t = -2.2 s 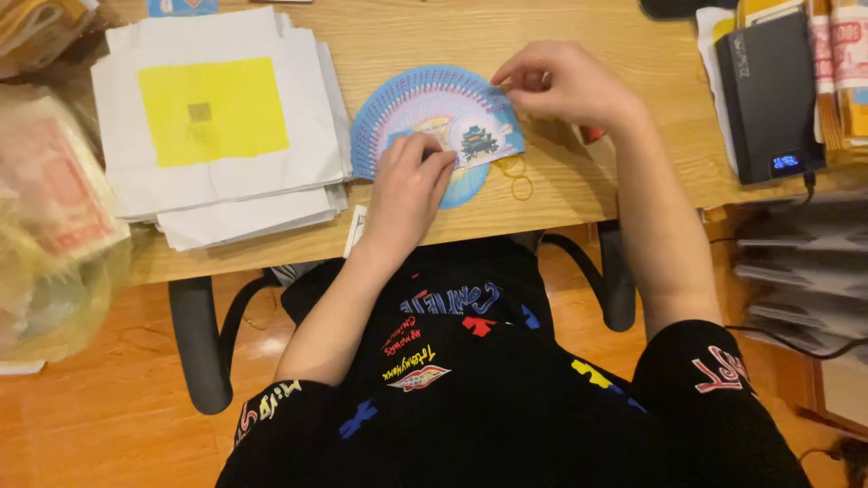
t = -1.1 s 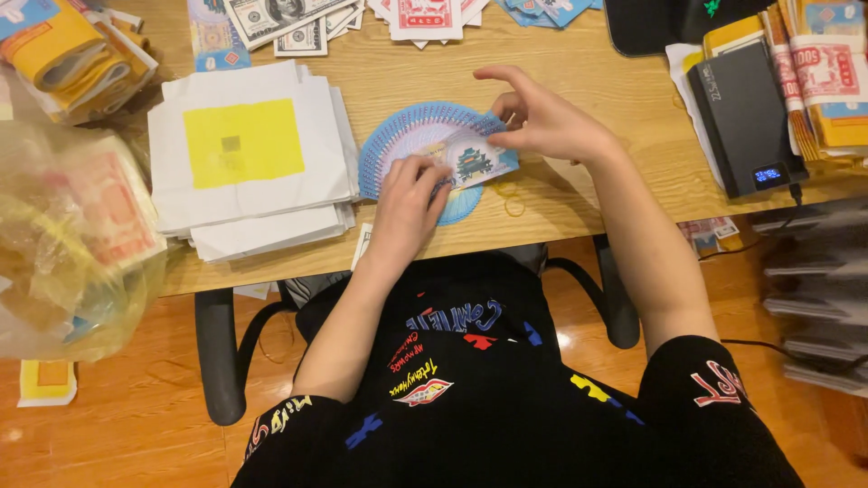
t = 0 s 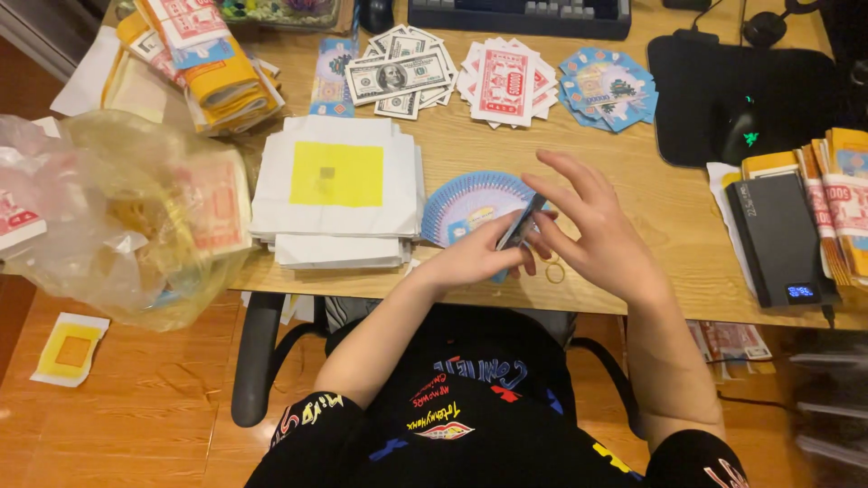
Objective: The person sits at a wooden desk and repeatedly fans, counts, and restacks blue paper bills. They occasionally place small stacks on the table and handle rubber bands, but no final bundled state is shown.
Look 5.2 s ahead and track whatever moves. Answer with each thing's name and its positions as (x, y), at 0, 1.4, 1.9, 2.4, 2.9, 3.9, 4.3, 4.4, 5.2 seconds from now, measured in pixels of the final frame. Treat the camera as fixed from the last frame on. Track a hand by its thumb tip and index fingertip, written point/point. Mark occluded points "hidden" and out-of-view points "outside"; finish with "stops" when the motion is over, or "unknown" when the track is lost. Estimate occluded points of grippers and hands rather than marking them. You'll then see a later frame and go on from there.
small bunch of blue bills: (517, 228) (629, 95) (619, 97) (619, 97) (619, 97) (619, 97) (619, 97) (619, 97) hidden
small bunch of blue bills: hidden (514, 224) (514, 224) (511, 221) (518, 211) (521, 206) (538, 214) (557, 183) (608, 96)
left hand: (528, 258)/(551, 223) (504, 230)/(510, 223) (500, 237)/(504, 229) (500, 236)/(504, 228) (505, 208)/(489, 165) (521, 226)/(539, 220) (500, 235)/(522, 218) (495, 218)/(506, 193) (499, 237)/(503, 231)
right hand: (538, 219)/(523, 180) (632, 111)/(631, 113) (543, 185)/(541, 180) (533, 210)/(528, 185) (541, 198)/(530, 138) (543, 197)/(528, 165) (569, 207)/(561, 192) (607, 177)/(598, 165) (663, 97)/(676, 94)

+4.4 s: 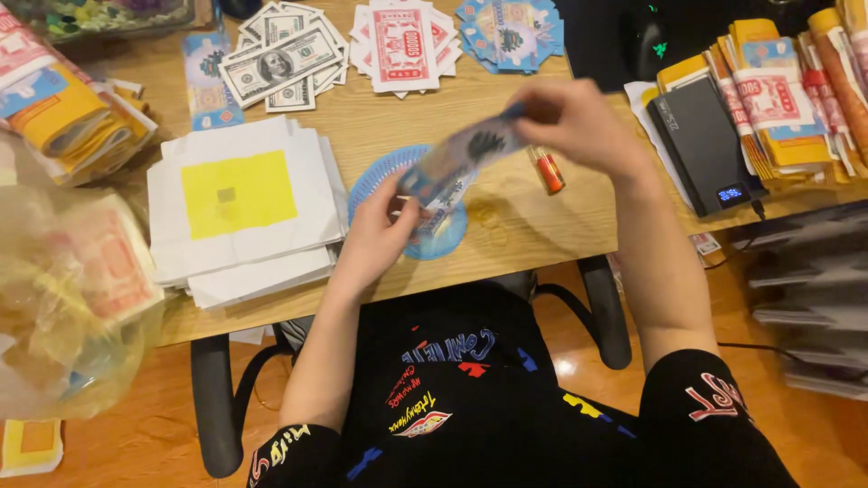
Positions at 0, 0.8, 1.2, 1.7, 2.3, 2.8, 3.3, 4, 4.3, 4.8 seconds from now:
small bunch of blue bills: (464, 152) (498, 43) stops
left hand: (414, 202)/(420, 171) (429, 216)/(432, 209) stops
right hand: (517, 130)/(505, 120) (563, 25)/(576, 18) (486, 106)/(480, 86) (456, 172)/(435, 149) (449, 170)/(436, 150) (446, 169)/(432, 144) (449, 162)/(431, 147) (450, 163)/(430, 145) (446, 169)/(427, 145) (441, 169)/(430, 151)

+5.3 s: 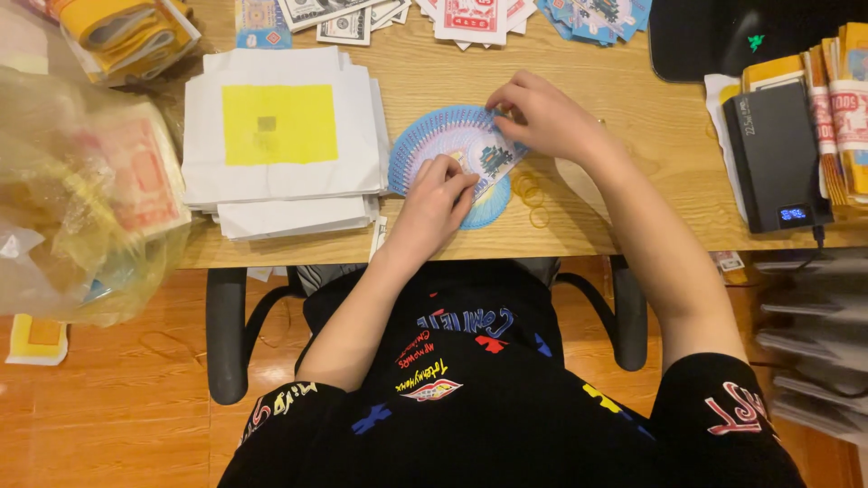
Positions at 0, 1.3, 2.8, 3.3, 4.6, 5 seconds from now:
small bunch of blue bills: (486, 164) (489, 168) (518, 116) (600, 3) outside outside
left hand: (472, 188)/(477, 177) (504, 194)/(506, 138) (465, 165)/(460, 156) (475, 187)/(473, 175) stops
right hand: (497, 122)/(489, 110) (511, 152)/(494, 90) (562, 99)/(561, 92) outside (487, 125)/(470, 108) (482, 120)/(469, 107)

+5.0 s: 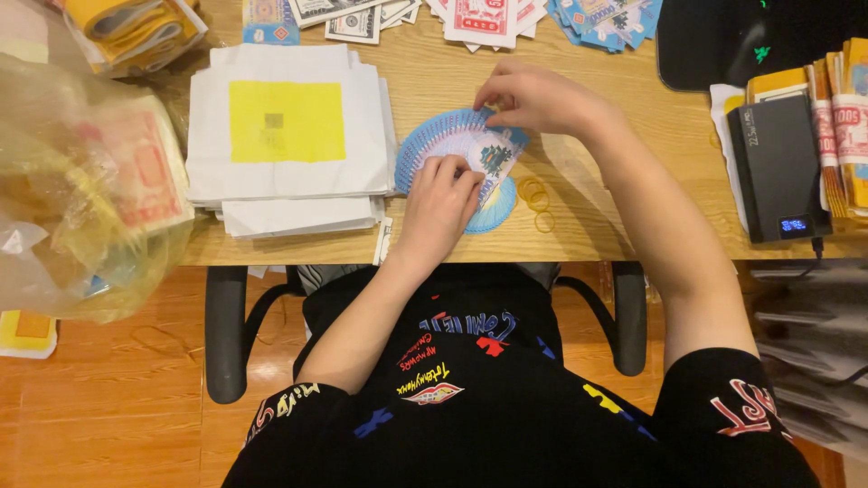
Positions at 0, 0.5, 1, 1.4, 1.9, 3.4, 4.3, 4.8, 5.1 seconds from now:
small bunch of blue bills: (490, 165) (490, 165) (490, 165) (490, 165) (490, 165) (491, 166) (485, 144) (495, 184) (501, 145)
left hand: (479, 187)/(477, 176) (475, 186)/(477, 182) (475, 187)/(478, 180) (475, 187)/(477, 181) (475, 187)/(478, 181) (479, 191)/(477, 179) (499, 171)/(520, 142) (498, 189)/(522, 182) (451, 151)/(457, 145)
right hand: (491, 123)/(478, 110) (490, 125)/(483, 111) (489, 125)/(481, 111) (492, 126)/(484, 112) (493, 131)/(486, 119) (500, 111)/(496, 112) (546, 104)/(531, 66) (514, 150)/(507, 142) (570, 131)/(571, 130)

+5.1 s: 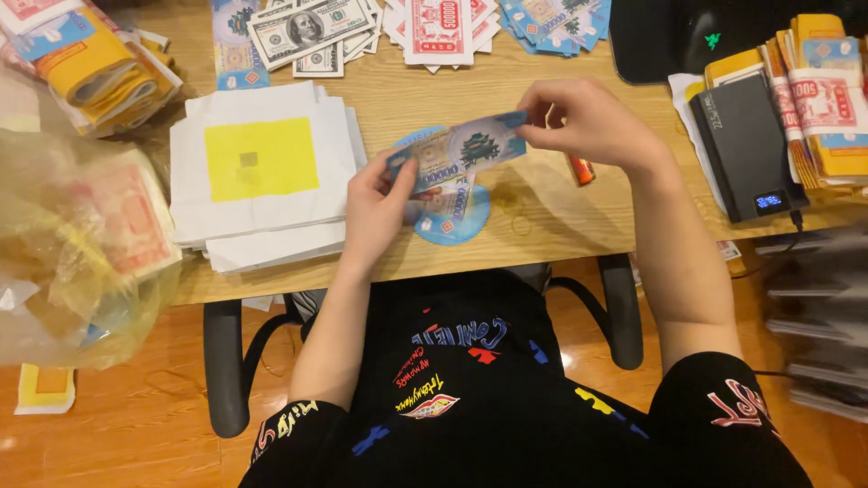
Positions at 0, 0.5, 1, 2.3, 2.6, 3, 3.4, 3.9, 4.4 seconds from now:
small bunch of blue bills: (457, 153) (512, 75) (561, 19) (535, 18) stops
small bunch of blue bills: hidden hidden (457, 170) (457, 170) (457, 170) (457, 170) (455, 171) (442, 159) (448, 159)
left hand: (413, 164)/(419, 158) (416, 156)/(415, 130) (463, 195)/(458, 189) (452, 204)/(455, 188) (452, 204)/(455, 187) (450, 205)/(455, 188) (452, 204)/(454, 189) (450, 174)/(420, 122) (463, 180)/(480, 164)
right hand: (524, 132)/(525, 131) (541, 70)/(537, 72) (581, 23)/(575, 29) (441, 143)/(431, 126) (438, 143)/(434, 131) (438, 136)/(433, 127) (438, 131)/(437, 128) (455, 126)/(430, 77) (470, 125)/(445, 72)

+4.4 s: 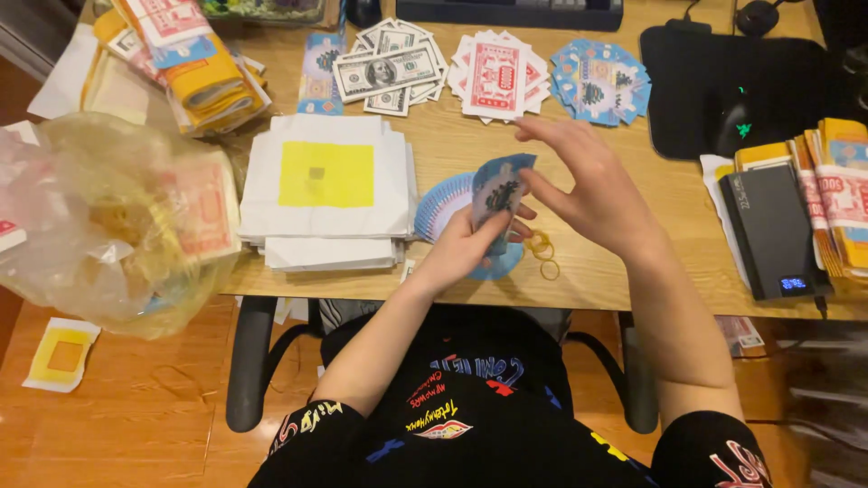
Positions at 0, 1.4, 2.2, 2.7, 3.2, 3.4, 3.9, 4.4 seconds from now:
fanned stack of blue bills: (452, 207) (452, 207) (452, 207) (452, 207) (465, 219) stops
small bunch of blue bills: (498, 199) (509, 229) (609, 78) (597, 79) stops
left hand: (508, 219)/(524, 208) (505, 241)/(527, 229) (489, 240)/(493, 233) (487, 243)/(480, 240) stops
right hand: (524, 172)/(513, 125) (524, 220)/(518, 215) (650, 81)/(657, 94) (508, 170)/(503, 164) (447, 201)/(445, 175) (444, 196)/(449, 176) (445, 207)/(446, 178) (466, 215)/(453, 187)

